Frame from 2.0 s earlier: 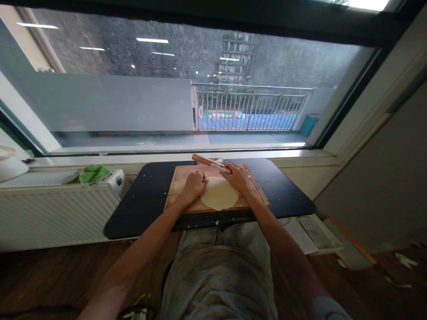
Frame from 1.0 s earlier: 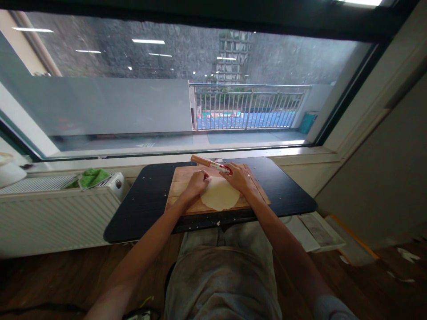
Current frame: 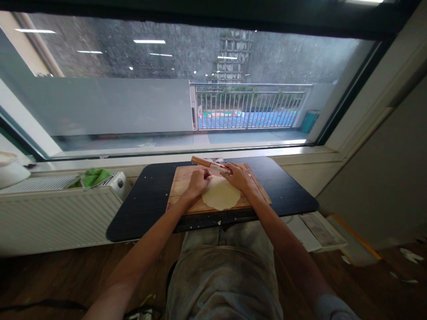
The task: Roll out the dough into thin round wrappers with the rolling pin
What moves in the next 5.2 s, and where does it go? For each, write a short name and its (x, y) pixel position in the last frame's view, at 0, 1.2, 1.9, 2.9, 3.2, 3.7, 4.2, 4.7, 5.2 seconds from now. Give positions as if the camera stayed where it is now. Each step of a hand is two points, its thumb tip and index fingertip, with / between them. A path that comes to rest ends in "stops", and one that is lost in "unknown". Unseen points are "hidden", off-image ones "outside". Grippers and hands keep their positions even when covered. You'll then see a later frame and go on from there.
wooden rolling pin: (217, 167) (214, 166) (213, 178) (212, 174) (212, 180) (212, 179) (213, 171) stops
left hand: (209, 176)/(211, 178) (190, 167)/(191, 161) (197, 172)/(196, 168) (196, 166)/(197, 160) (193, 171)/(195, 167) (194, 170)/(194, 165) (194, 163)/(195, 161) (193, 166)/(197, 165) (192, 168)/(194, 167)
right hand: (222, 172)/(222, 167) (222, 173)/(220, 167) (227, 167)/(227, 171) (230, 172)/(231, 172) (232, 177)/(230, 175) (231, 174)/(229, 170) (227, 167)/(228, 163) (231, 165)/(228, 162) (233, 160)/(231, 162)

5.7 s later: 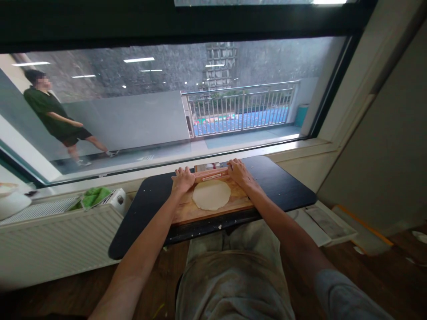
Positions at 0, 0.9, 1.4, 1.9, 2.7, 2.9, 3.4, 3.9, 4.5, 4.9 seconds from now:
left hand: (188, 173)/(188, 171) (205, 174)/(204, 171) (211, 178)/(208, 172) (209, 175)/(208, 173) (212, 182)/(211, 177) (214, 182)/(211, 177) (216, 181)/(212, 175) (220, 189)/(216, 177) (221, 184)/(215, 174) (220, 182)/(215, 174)

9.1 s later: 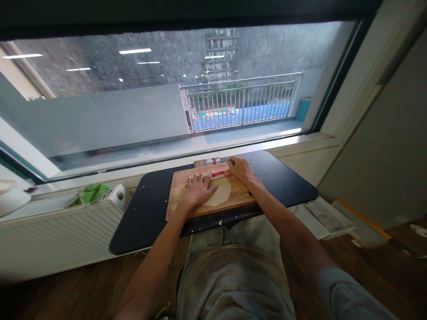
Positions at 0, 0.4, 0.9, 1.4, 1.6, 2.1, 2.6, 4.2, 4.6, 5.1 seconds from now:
wooden rolling pin: (212, 177) (212, 180) (212, 181) (213, 183) (214, 186) (219, 194) (214, 193) (214, 184) (214, 195) (213, 186)
left hand: (216, 184)/(212, 173) (215, 187)/(212, 175) (215, 190)/(213, 176) (214, 194)/(210, 179) (212, 195)/(206, 182) (209, 199)/(204, 191) (208, 197)/(200, 191) (203, 184)/(203, 180) (203, 203)/(204, 192) (199, 186)/(202, 180)
right hand: (229, 161)/(227, 164) (229, 161)/(227, 164) (229, 161)/(227, 164) (228, 166)/(224, 167) (230, 172)/(226, 174) (236, 197)/(235, 185) (226, 195)/(231, 182) (225, 177)/(223, 175) (233, 187)/(230, 182) (226, 177)/(225, 177)

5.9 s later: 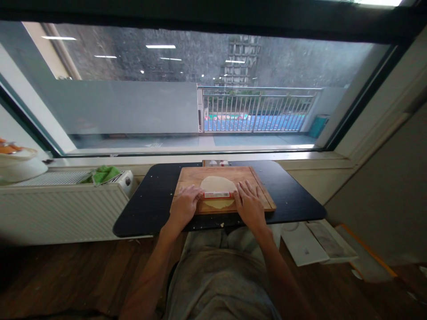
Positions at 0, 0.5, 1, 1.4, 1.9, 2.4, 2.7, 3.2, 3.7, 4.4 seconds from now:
left hand: (199, 193)/(204, 192) (199, 195)/(204, 184) (203, 198)/(204, 184) stops
right hand: (236, 191)/(234, 184) (215, 189)/(217, 182) (208, 198)/(209, 183) (207, 196)/(205, 183) (208, 198)/(206, 183) (207, 197)/(205, 184) (208, 197)/(205, 185) (209, 197)/(205, 184) (208, 200)/(205, 183) (206, 199)/(205, 184)

